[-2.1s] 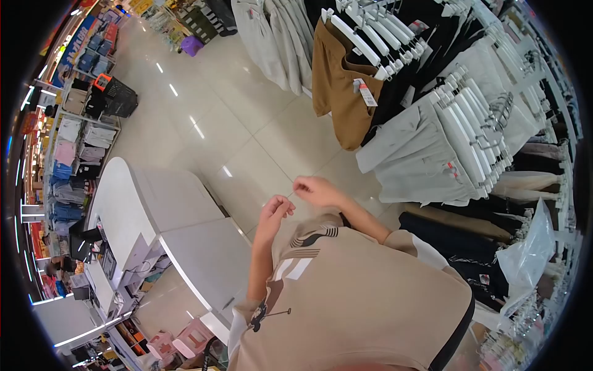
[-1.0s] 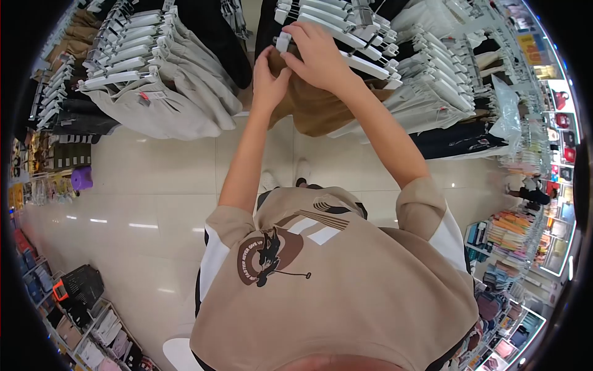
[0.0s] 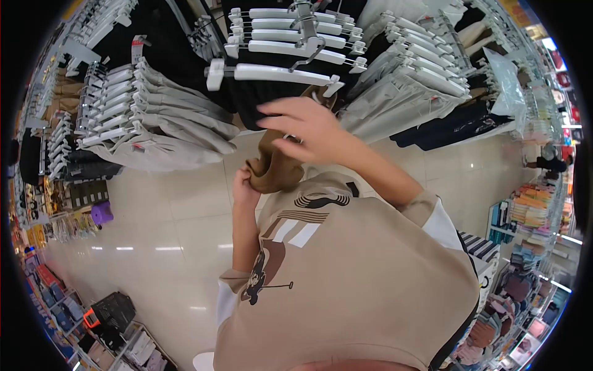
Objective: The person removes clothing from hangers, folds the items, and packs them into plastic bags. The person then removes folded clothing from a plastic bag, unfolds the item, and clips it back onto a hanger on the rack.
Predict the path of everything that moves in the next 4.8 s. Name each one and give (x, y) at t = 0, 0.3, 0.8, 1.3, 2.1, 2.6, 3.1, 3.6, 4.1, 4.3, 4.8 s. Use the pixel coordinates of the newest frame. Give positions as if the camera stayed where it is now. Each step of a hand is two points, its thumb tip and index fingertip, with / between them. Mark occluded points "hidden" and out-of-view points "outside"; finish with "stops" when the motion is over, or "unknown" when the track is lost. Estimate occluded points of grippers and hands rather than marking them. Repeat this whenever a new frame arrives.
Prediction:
brown shorts: (278, 162) (280, 157) (283, 152) (266, 182) (302, 202) (391, 241) (452, 235) (489, 219) (513, 208) (517, 191) (513, 195)
white clip hanger: (281, 74) (281, 74) (271, 68) (298, 70) (303, 67) (303, 67) (303, 67) hidden hidden hidden hidden
left hand: (247, 173)/(256, 160) (237, 194)/(248, 186) (239, 194)/(250, 185) (237, 208)/(249, 201) (286, 239)/(294, 231) (388, 247)/(388, 233) (444, 243)/(447, 233) (480, 220)/(488, 210) (514, 204)/(513, 203) (527, 183)/(526, 183) (494, 193)/(491, 194)
right hand: (281, 139)/(272, 114) (327, 118)/(339, 101) (320, 104)/(324, 94) (354, 96)/(357, 82) (316, 217)/(315, 204) (382, 237)/(379, 222) (457, 234)/(457, 227) (489, 227)/(488, 222) (506, 218)/(503, 212) (509, 197)/(505, 194) (521, 199)/(519, 194)

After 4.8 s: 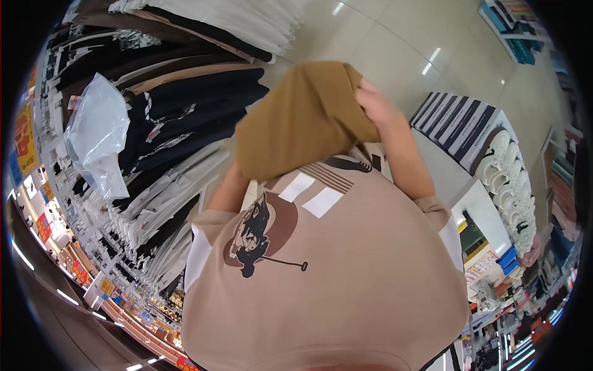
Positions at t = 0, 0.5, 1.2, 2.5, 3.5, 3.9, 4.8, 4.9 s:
brown shorts: (301, 119) (347, 35) outside (306, 15) (195, 51) (185, 91) (194, 180) (189, 177)
translucent plastic zip bag: (97, 134) (97, 134) (97, 134) (97, 134) (113, 142) (171, 202) (220, 216) (215, 218)
left hand: (287, 138)/(291, 137) (354, 33)/(361, 35) outside (291, 29)/(289, 22) (97, 174)/(94, 170) (178, 227)/(186, 229) (189, 216)/(199, 215) (184, 211)/(193, 213)
right hand: (339, 96)/(323, 85) (386, 47)/(365, 6) outside outside/(305, 10) (180, 55)/(181, 64) (173, 97)/(176, 104) (184, 181)/(189, 185) (183, 184)/(186, 186)

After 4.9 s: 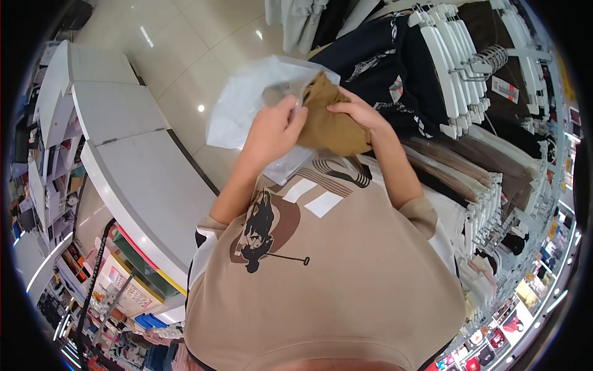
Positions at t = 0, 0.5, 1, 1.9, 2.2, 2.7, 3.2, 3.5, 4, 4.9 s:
brown shorts: (329, 119) (267, 87) (275, 81) (299, 116) (314, 120) (327, 137) (303, 143) (288, 134) (311, 128) (337, 109)
translucent plastic zip bag: (255, 107) (241, 90) (280, 95) (302, 131) (296, 129) (328, 194) (317, 187) (306, 177) (329, 147) (320, 115)
left hand: (304, 110)/(291, 116) (324, 119)/(316, 124) (323, 129)/(313, 134) (275, 115)/(267, 123) (251, 156)/(250, 129) (245, 211)/(250, 208) (246, 192)/(249, 184) (240, 162)/(244, 157) (279, 153)/(282, 149) (223, 99)/(229, 101)
right hand: (329, 106)/(319, 92) (279, 86)/(280, 81) (274, 95)/(268, 90) (359, 125)/(355, 120) (363, 112)/(362, 108) (383, 125)/(369, 108) (300, 179)/(282, 174) (312, 157)/(302, 141) (361, 160)/(351, 144) (371, 132)/(376, 132)

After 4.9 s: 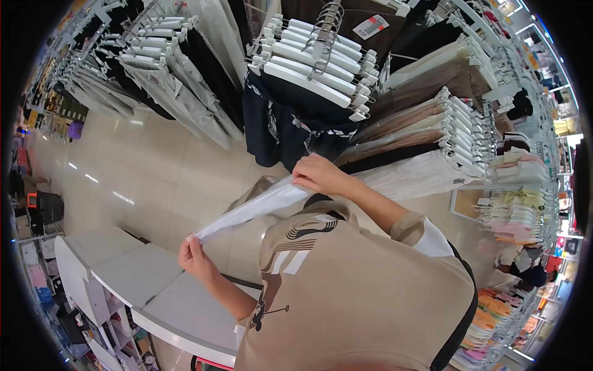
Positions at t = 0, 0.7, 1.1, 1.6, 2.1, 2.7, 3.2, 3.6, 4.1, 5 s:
brown shorts: (259, 190) (254, 214) (288, 204) (304, 174) hidden hidden hidden hidden hidden hidden
translucent plastic zip bag: (252, 204) (245, 216) (287, 201) (336, 180) (390, 158) (374, 42) (316, 55) (329, 54) stops
left hand: (191, 239)/(196, 236) (181, 242)/(186, 242) (196, 250)/(197, 242) (243, 196)/(244, 189) (412, 155)/(406, 149) (151, 14)/(168, 3) (240, 104)/(241, 108) (243, 122)/(251, 125) (377, 204)/(375, 210) (479, 235)/(476, 232)
right hand: (296, 183)/(300, 178) (300, 178)/(294, 169) (344, 161)/(343, 155) (384, 166)/(386, 153) (353, 187)/(345, 174) (433, 90)/(421, 79) (382, 71)/(394, 57) (400, 121)/(400, 108) (396, 235)/(393, 233) (481, 252)/(480, 259)

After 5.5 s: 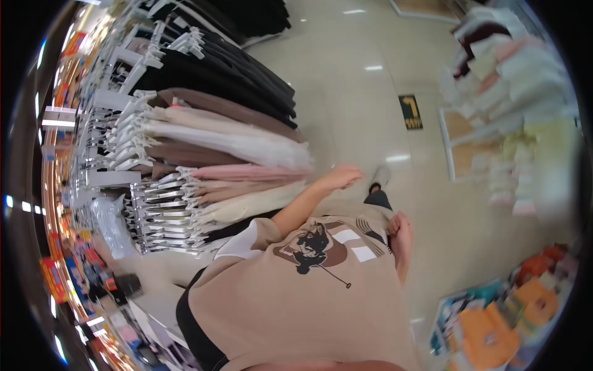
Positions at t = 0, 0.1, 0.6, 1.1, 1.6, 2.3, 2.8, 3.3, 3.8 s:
left hand: (364, 175)/(351, 181) (360, 146)/(348, 153) (338, 68)/(338, 76) outside (227, 3)/(227, 5) (163, 36)/(164, 37) (137, 57)/(138, 58) (126, 77)/(125, 77) (107, 92)/(107, 93)
right hand: (400, 213)/(400, 225) (420, 173)/(419, 184) (392, 13)/(396, 18) outside outside (172, 18)/(174, 18) (146, 41)/(147, 41) (128, 60)/(129, 60) (112, 79)/(113, 79)

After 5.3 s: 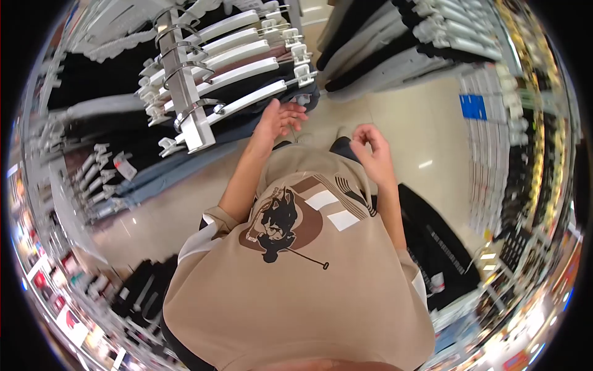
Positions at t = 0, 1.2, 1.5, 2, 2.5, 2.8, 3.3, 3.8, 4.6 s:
navy drawstring pants: (250, 121) (243, 121) (257, 116) (240, 130) (251, 132) (245, 154) (231, 210) (218, 242) (197, 267)
white clip hanger: (246, 100) (239, 120) (232, 121) (190, 192) (181, 175) (225, 131) (206, 140) (206, 140) hidden
left hand: (271, 97)/(302, 110) (189, 141)/(173, 129) (184, 154)/(189, 146) (190, 184)/(195, 181) (201, 187)/(206, 185) (200, 200)/(204, 199) (188, 253)/(185, 240) (184, 309)/(179, 298) (179, 321)/(178, 316)
right hand: (353, 144)/(355, 136) (306, 125)/(318, 105) (311, 117)/(321, 102) (215, 222)/(207, 209) (173, 195)/(177, 173) (161, 173)/(161, 150) (214, 216)/(190, 206) (194, 233)/(182, 226) (151, 292)/(149, 289)

